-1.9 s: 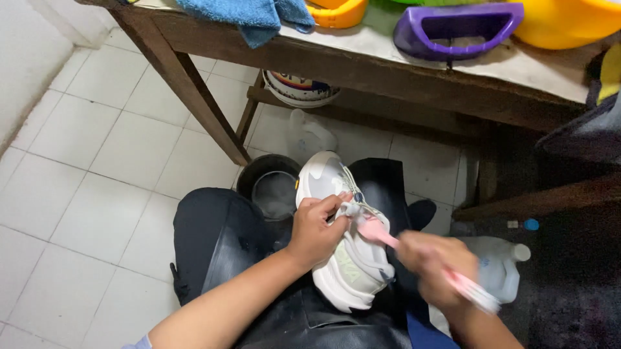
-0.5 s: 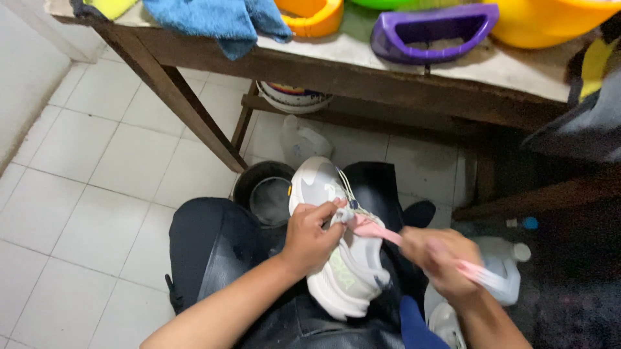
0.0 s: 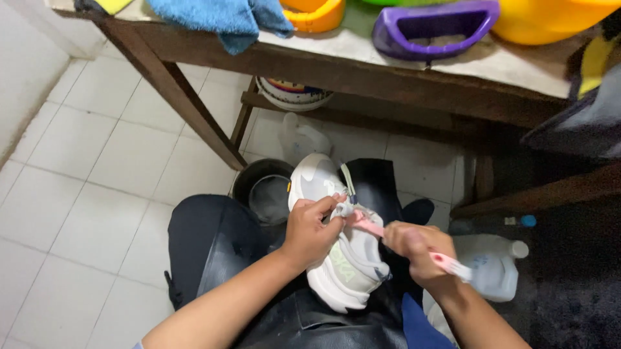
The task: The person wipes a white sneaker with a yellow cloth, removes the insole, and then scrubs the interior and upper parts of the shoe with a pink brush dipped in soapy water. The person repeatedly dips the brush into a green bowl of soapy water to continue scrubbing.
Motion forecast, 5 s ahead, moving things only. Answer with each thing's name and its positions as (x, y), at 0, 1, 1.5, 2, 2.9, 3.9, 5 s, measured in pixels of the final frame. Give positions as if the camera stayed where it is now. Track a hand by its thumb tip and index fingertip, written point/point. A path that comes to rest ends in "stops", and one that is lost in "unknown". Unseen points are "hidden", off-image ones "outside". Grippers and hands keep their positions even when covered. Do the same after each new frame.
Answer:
white sneaker: (340, 238) (328, 237) (326, 236) (336, 214) (323, 54) (341, 200) (340, 231)
pink long-handled brush: (409, 245) (379, 240) (487, 269) (522, 241) outside (583, 139) (393, 239)
left hand: (337, 218)/(337, 215) (320, 219)/(328, 205) (316, 211)/(322, 195) (315, 162)/(310, 166) outside/(302, 6) (327, 154)/(312, 158) (334, 214)/(344, 203)
right hand: (415, 236)/(417, 264) (379, 226)/(379, 256) (559, 304)/(563, 312) (610, 283)/outside outside outside (382, 246)/(385, 257)

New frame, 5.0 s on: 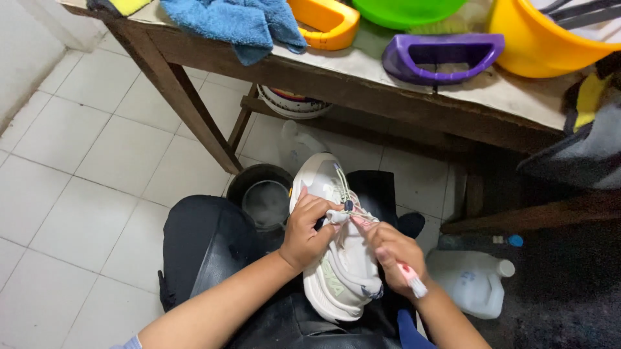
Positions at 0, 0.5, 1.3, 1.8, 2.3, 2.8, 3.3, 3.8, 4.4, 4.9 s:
pink long-handled brush: (388, 252) (387, 275) (392, 273) (401, 277) (403, 269) (404, 275) (419, 278) (424, 274) (436, 295) (441, 292)
left hand: (330, 223)/(339, 213) (330, 223)/(339, 212) (335, 225)/(343, 215) (333, 226)/(342, 213) (338, 224)/(343, 216) (323, 222)/(332, 212) (334, 226)/(343, 214) (344, 223)/(342, 218) (353, 223)/(341, 222) (348, 219)/(336, 221)
right hand: (378, 259)/(380, 269) (384, 293)/(392, 301) (391, 288)/(396, 299) (400, 293)/(402, 306) (402, 279)/(401, 294) (428, 276)/(409, 295) (420, 281)/(421, 304) (421, 281)/(425, 299) (424, 287)/(427, 304) (417, 284)/(426, 299)

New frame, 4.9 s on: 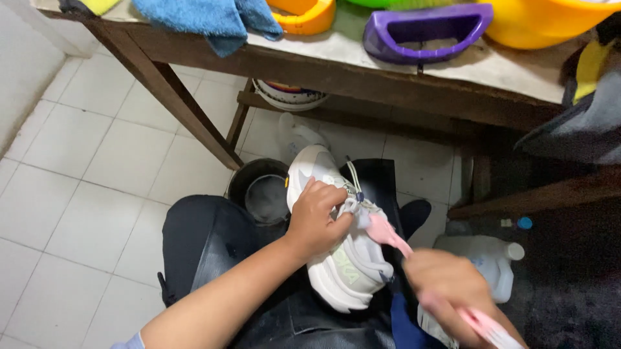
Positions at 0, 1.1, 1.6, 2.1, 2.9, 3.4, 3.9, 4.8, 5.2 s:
pink long-handled brush: (437, 283) (429, 264) (437, 264) (451, 269) (463, 238) (434, 234) (448, 269) (420, 255) (472, 272)
right hand: (411, 275)/(423, 290) (407, 260)/(414, 276) (429, 274)/(445, 289) (438, 276)/(454, 289) (506, 241)/(491, 257) (463, 257)/(471, 246) (440, 277)/(448, 287) (424, 253)/(433, 275) (459, 260)/(472, 285)

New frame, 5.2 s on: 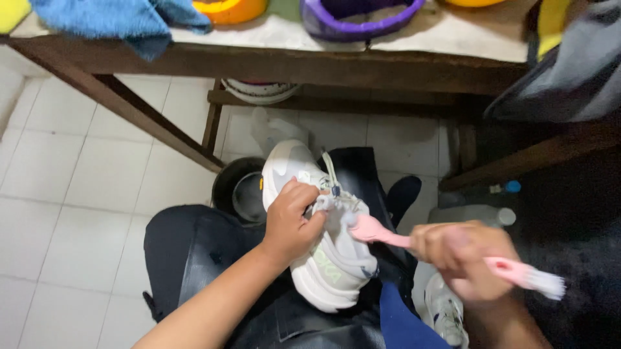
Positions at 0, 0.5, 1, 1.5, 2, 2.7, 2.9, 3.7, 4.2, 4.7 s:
pink long-handled brush: (449, 253) (413, 247) (391, 238) (426, 244) (397, 262) (409, 230) (428, 212) (477, 236) (445, 236) (494, 212)
right hand: (434, 242)/(451, 266) (413, 267)/(405, 265) (394, 233)/(396, 256) (408, 240)/(407, 256) (382, 270)/(397, 281) (422, 249)/(421, 252) (439, 232)/(442, 239) (462, 223)/(454, 247) (464, 206)/(442, 245) (515, 187)/(490, 214)

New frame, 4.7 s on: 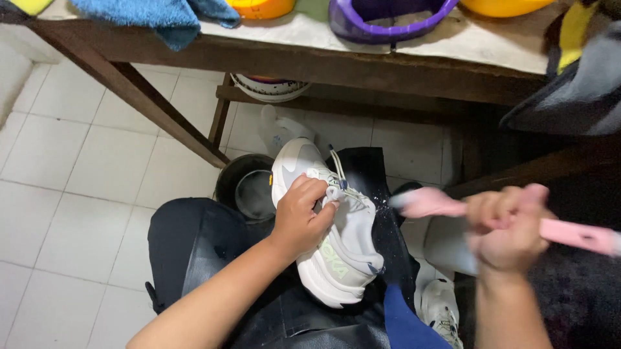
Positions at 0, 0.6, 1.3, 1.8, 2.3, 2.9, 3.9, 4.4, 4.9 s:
pink long-handled brush: (505, 221) (462, 237) (380, 212) (403, 205) (406, 202) (481, 215) (396, 244) (415, 250) (400, 233)
left hand: (331, 202)/(315, 209) (326, 205)/(312, 207) (333, 204)/(322, 192) (334, 215)/(345, 208) (319, 211)/(339, 187) (342, 187)/(349, 185) (335, 188)/(347, 182) stops
right hand: (528, 197)/(500, 223) (406, 217)/(414, 226) (346, 214)/(352, 207) (371, 192)/(371, 193) (365, 207)/(369, 188) (433, 203)/(430, 206) (365, 229)/(385, 255) (382, 231)/(390, 256) (364, 218)/(387, 245)

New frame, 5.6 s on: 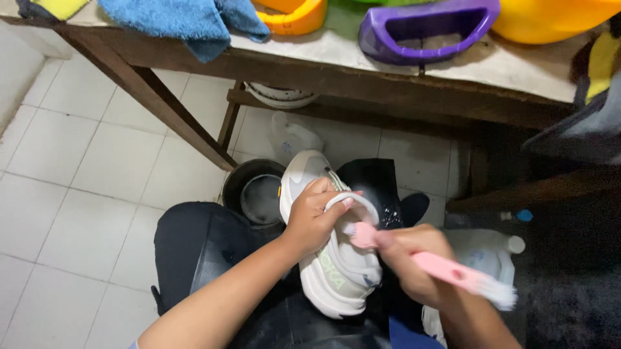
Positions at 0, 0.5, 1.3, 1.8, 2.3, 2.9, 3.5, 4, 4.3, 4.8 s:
pink long-handled brush: (422, 262) (396, 255) (391, 258) (397, 266) (401, 256) (401, 280) (376, 236) (374, 239) (384, 223) (388, 237)
left hand: (347, 197)/(358, 189) (345, 195)/(358, 192) (352, 196)/(363, 192) (351, 197)/(362, 193) (348, 198)/(359, 189) (346, 197)/(358, 190) (339, 196)/(352, 191) (344, 198)/(349, 201) (345, 196)/(344, 204) (349, 195)/(357, 197)
right hand: (375, 232)/(395, 265) (369, 243)/(383, 260) (390, 297)/(401, 292) (394, 288)/(396, 292) (390, 267)/(397, 279) (378, 260)/(388, 278) (364, 231)/(362, 248) (360, 231)/(376, 257) (369, 233)/(390, 265) (383, 232)/(393, 253)

